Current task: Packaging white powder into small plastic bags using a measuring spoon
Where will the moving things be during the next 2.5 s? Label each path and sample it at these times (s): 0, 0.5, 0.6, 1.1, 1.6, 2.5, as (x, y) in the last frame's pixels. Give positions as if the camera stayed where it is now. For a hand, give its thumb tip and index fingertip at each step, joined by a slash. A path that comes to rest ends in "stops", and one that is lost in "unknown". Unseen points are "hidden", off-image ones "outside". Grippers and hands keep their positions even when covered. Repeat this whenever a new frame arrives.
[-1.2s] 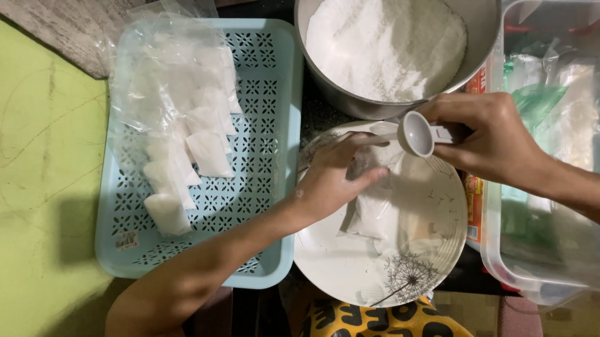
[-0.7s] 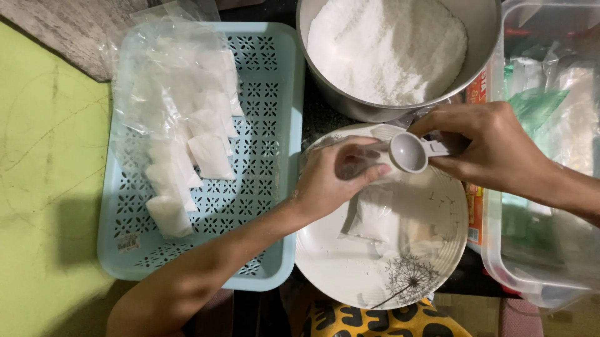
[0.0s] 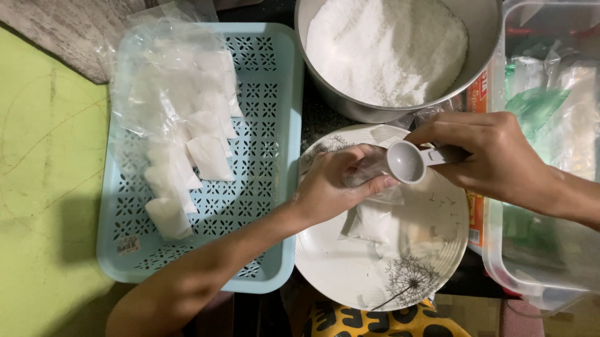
white measuring spoon: (415, 160) (419, 175) (416, 175) (408, 168) (417, 176) (402, 197)
left hand: (393, 181)/(385, 157) (384, 182)/(376, 165) (382, 179)/(373, 169) (386, 180)/(376, 166) (387, 183)/(381, 168) (382, 187)/(387, 173)
right hand: (438, 147)/(410, 143) (413, 180)/(405, 152) (409, 179)/(403, 150) (409, 173)/(404, 144) (413, 176)/(404, 165) (408, 194)/(389, 173)

